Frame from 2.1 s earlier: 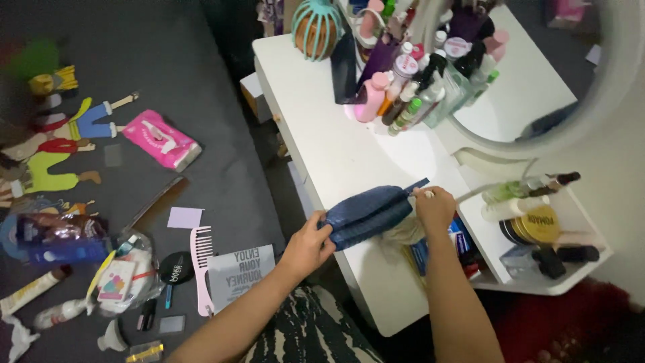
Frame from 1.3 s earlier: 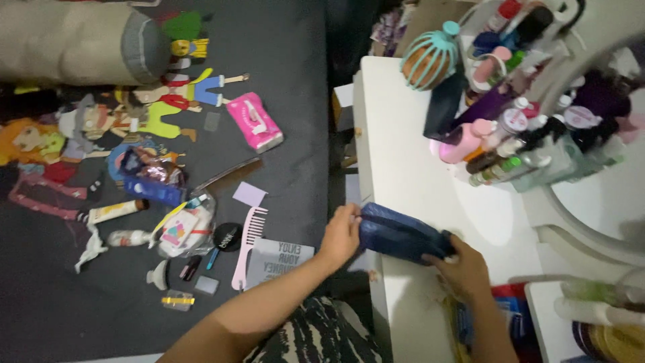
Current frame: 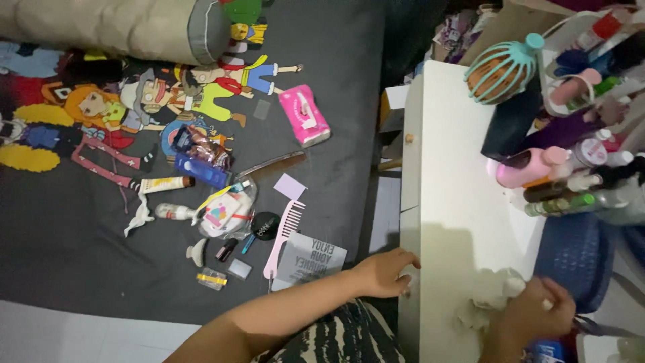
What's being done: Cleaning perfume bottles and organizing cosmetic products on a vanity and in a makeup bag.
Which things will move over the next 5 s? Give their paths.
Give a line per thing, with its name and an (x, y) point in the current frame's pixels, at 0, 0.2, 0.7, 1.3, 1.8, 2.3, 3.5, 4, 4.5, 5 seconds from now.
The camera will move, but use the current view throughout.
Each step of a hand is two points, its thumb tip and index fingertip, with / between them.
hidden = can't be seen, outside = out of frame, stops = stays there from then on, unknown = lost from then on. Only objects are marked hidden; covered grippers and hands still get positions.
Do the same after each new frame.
off-white cleaning cloth: (494, 306) (432, 253) (277, 214) (340, 233) (396, 200) (480, 219) (455, 235) (453, 209) (410, 229) (440, 295)
tall blue product box: (202, 170) (202, 170) (202, 170) (202, 170) (320, 185) (451, 244) (439, 251) (429, 258) (404, 249) (401, 235)
left hand: (407, 282)/(417, 266) (389, 262)/(399, 249) (249, 195)/(255, 187) (214, 166)/(216, 149) (320, 146)/(332, 160) (466, 191)/(468, 194) (441, 272)/(446, 225) (424, 200)/(444, 214) (395, 184)/(426, 207) (411, 187)/(418, 204)
right hand: (535, 291)/(541, 284) (448, 230)/(440, 227) (290, 199)/(284, 194) (348, 224)/(340, 223) (425, 187)/(408, 171) (479, 228)/(483, 192) (477, 240)/(464, 220) (486, 220)/(468, 195) (408, 250)/(396, 224) (477, 266)/(472, 242)

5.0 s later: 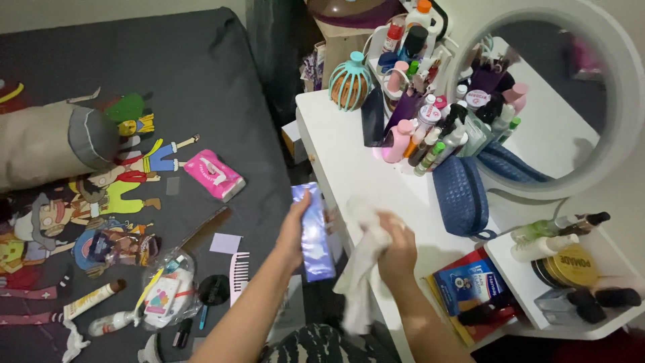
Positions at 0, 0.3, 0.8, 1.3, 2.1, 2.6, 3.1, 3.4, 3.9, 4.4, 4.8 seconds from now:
blue woven makeup bag: (462, 196) (462, 196) (462, 196) (462, 196) (462, 196) (462, 196) (462, 196) (462, 196) (466, 192) (448, 207) (420, 205)
off-white cleaning cloth: (361, 262) (335, 194) (343, 295) (399, 212) (387, 208) (374, 303) (426, 285) (483, 284) (521, 265) (509, 227) (473, 204)
tall blue product box: (313, 231) (330, 230) (350, 241) (362, 245) (356, 212) (386, 230) (418, 222) (441, 238) (507, 249) (517, 212) (487, 170)
left hand: (306, 192)/(322, 205) (320, 192)/(322, 188) (375, 251)/(343, 207) (359, 279)/(352, 243) (374, 239)/(366, 212) (411, 262)/(388, 218) (423, 240)/(420, 211) (429, 244)/(445, 222) (493, 207)/(461, 213) (448, 211)/(440, 212) (417, 204)/(409, 206)
right hand: (373, 227)/(364, 213) (341, 201)/(332, 182) (369, 214)/(351, 211) (394, 207)/(393, 208) (394, 225)/(379, 206) (416, 260)/(391, 242) (442, 263)/(452, 255) (456, 245)/(477, 224) (514, 234)/(543, 243) (522, 191)/(553, 195) (491, 156)/(516, 157)

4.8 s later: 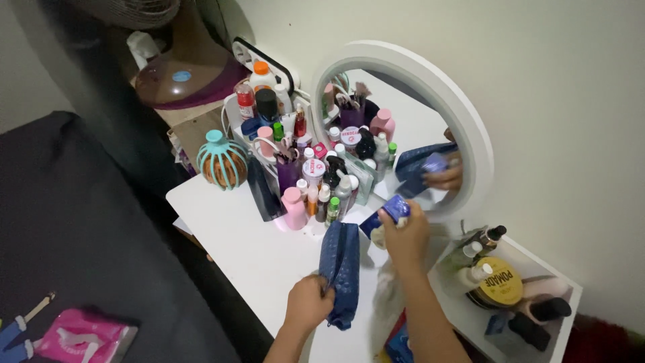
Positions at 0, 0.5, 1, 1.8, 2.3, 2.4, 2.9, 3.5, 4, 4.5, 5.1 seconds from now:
blue woven makeup bag: (341, 272) (344, 275) (343, 271) (329, 281) (329, 281) (329, 281) (329, 281) (329, 281) (329, 281) (339, 262) (338, 261)
off-white cleaning cloth: (385, 272) (376, 255) (370, 270) (309, 256) (345, 234) (348, 235) (331, 220) (310, 229) (290, 238) (306, 251) (306, 251)
tall blue product box: (386, 216) (369, 197) (365, 192) stops
slim black pouch: (264, 190) (264, 190) (264, 190) (254, 190) (251, 204) (251, 205) (251, 204) (246, 201) (245, 197) (260, 208) (260, 208)
pink powder bottle: (294, 208) (294, 208) (294, 208) (287, 210) (278, 202) (274, 198) (257, 178) (241, 161) (252, 169) stops
left hand: (331, 291)/(324, 297) (351, 301)/(314, 263) (345, 290)/(316, 260) (272, 207)/(248, 209) (271, 225)/(262, 232) (273, 226)/(263, 235) (273, 230)/(244, 214) (268, 233)/(242, 215) (259, 199)/(254, 186) (300, 171)/(274, 152) (294, 173)/(270, 151)
right hand: (381, 213)/(404, 204) (360, 194)/(380, 182) (359, 199)/(375, 179) (286, 225)/(299, 195) (268, 197)/(273, 179) (265, 193)/(269, 177) (261, 179)/(256, 165) (242, 159)/(242, 140) (279, 238)/(290, 215) (326, 275)/(350, 241) (326, 269)/(349, 237)

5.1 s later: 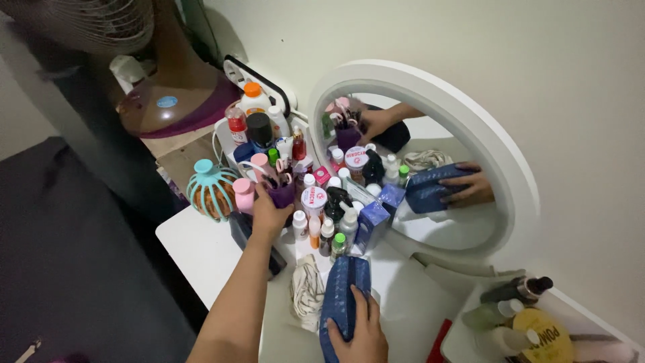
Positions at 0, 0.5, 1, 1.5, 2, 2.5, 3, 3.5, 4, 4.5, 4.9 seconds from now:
blue woven makeup bag: (346, 305) (347, 309) (358, 317) (396, 284) (402, 274) (414, 273) stops
white Herocyn powder can: (313, 201) (313, 201) (313, 201) (313, 201) (313, 201) (317, 204) (316, 214) (316, 226) (315, 244) (396, 327) (440, 312)
left hand: (293, 205)/(265, 181) (310, 265)/(299, 254) (350, 346)/(334, 322) outside/(329, 353) outside/(315, 356) (322, 337)/(304, 303) (318, 354)/(301, 303) (319, 354)/(302, 303) (326, 321)/(265, 288) outside/(410, 339) (467, 357)/(456, 322)
right hand: (331, 323)/(357, 282) (337, 322)/(360, 286) (368, 327)/(376, 321) (412, 291)/(416, 285) (423, 276)/(426, 267) (316, 226)/(317, 211) (300, 192)/(302, 186) (292, 193)/(305, 163) (314, 295)/(336, 236) outside/(450, 329) (525, 337)/(528, 300)

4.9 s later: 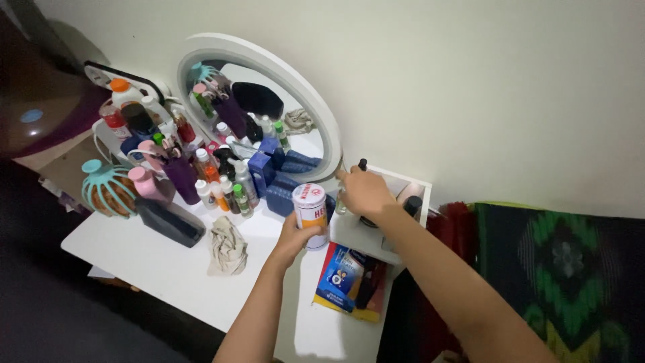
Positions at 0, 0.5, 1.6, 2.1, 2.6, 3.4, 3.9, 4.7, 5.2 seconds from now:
white Herocyn powder can: (311, 214) (329, 218) (329, 182) (342, 176) (351, 186) (347, 169) stops
pale green spray bottle: (343, 202) (350, 214) (359, 212) stops
dark spray bottle with black cap: (361, 167) (361, 167) (356, 180) (379, 143) (352, 167) (342, 196) stops
pale pink cosmetic tube: (409, 192) (409, 192) (409, 192) (409, 192) (407, 191) (403, 191) (406, 183) (318, 218) (324, 227)
beige foundation bottle with black cap: (411, 207) (411, 207) (411, 207) (411, 207) (411, 207) (411, 207) (411, 207) (402, 207) (387, 186)
left hand: (319, 228)/(314, 212) (335, 232)/(340, 220) (349, 196)/(330, 178) (356, 187)/(337, 171) (329, 193)/(335, 174) (339, 212)/(329, 183) (331, 204)/(323, 179) (335, 218)/(321, 204) (351, 227)/(345, 219)
right hand: (341, 197)/(341, 176) (358, 208)/(347, 194) (356, 174)/(358, 159) (382, 130)/(387, 116) (354, 157)/(358, 144) (393, 173)/(396, 164) (416, 180)/(411, 166) (408, 212)/(396, 196) (393, 176)/(392, 163)

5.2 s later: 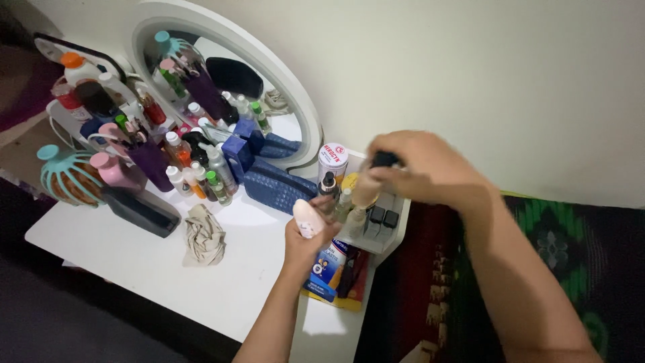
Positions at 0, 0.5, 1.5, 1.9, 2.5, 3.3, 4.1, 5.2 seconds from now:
pale green spray bottle: (344, 207) (344, 207) (344, 207) (344, 207) (343, 197) (348, 179) (355, 168) (355, 168)
white spray bottle: (355, 222) (355, 222) (355, 222) (355, 222) (355, 222) (355, 222) (344, 203) (348, 191)
pale pink cosmetic tube: (307, 219) (295, 225) (295, 230) (298, 231) (298, 233) (303, 234) (301, 232) (341, 227)
beige foundation bottle with black cap: (373, 178) (315, 214) (311, 217) (312, 218) (313, 221) (319, 222) (317, 220) (357, 221)
yellow pomade tin: (352, 185) (358, 189) (368, 197) (363, 198) stops
left hand: (333, 226)/(327, 217) (322, 239)/(319, 225) (322, 243)/(319, 229) (324, 242)/(319, 229) (326, 242)/(319, 231) (331, 245)/(324, 230) (328, 240)/(318, 230) (361, 235)/(346, 217)
right hand: (378, 175)/(377, 160) (312, 190)/(306, 173) (351, 194)/(357, 183) (350, 180)/(363, 173) (357, 182)/(351, 182) (355, 174)/(349, 170) (350, 199)/(343, 194) (359, 222)/(353, 210)

